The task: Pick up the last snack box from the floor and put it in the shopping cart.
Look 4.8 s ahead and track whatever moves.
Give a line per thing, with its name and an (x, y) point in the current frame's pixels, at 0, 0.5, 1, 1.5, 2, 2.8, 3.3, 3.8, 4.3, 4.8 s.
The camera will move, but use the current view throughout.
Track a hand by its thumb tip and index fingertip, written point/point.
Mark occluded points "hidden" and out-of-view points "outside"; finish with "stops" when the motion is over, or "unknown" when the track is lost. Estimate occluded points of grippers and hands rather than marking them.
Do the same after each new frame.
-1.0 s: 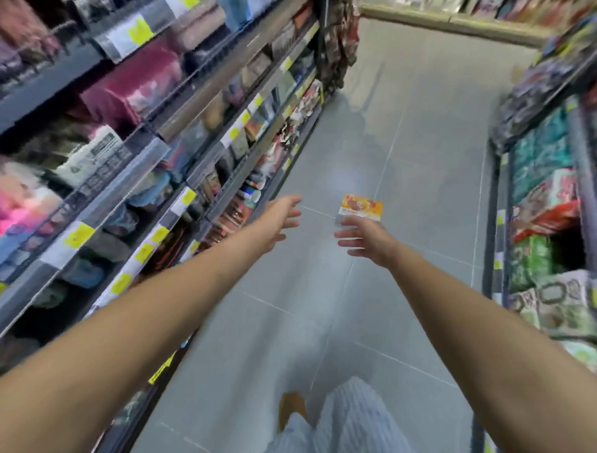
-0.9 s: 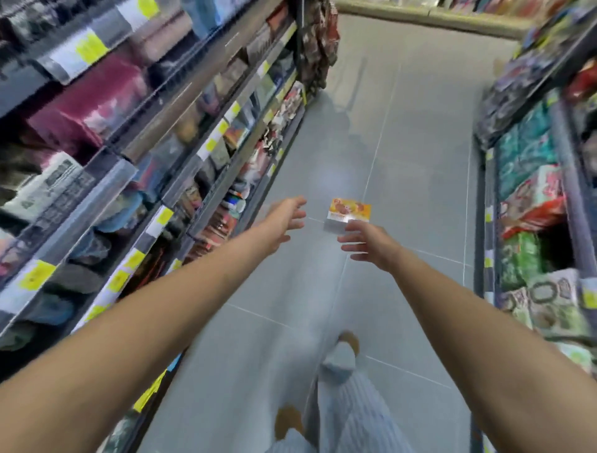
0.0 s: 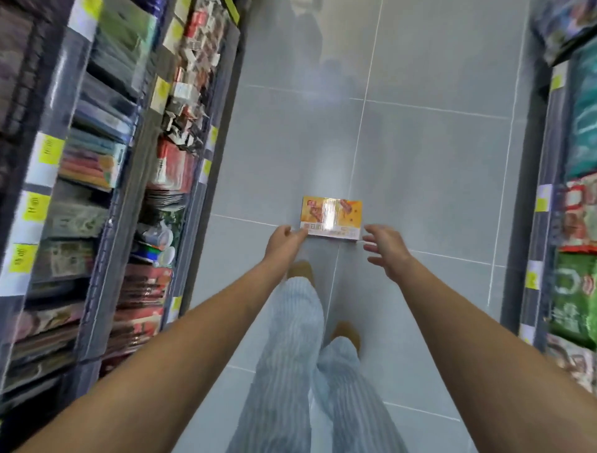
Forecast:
orange and white snack box: (331, 218) (331, 218) (332, 217) (337, 210) (321, 183) (106, 345) outside outside outside outside
left hand: (306, 228)/(295, 227) (318, 207)/(315, 207) (315, 216)/(304, 215) (316, 209)/(305, 208) (289, 198)/(278, 188) (53, 424)/(65, 412) outside outside outside outside
right hand: (365, 227)/(364, 229) (353, 212)/(355, 212) (345, 221)/(355, 220) (358, 214)/(364, 214) (352, 178)/(357, 182) (141, 288)/(153, 288) outside outside outside outside

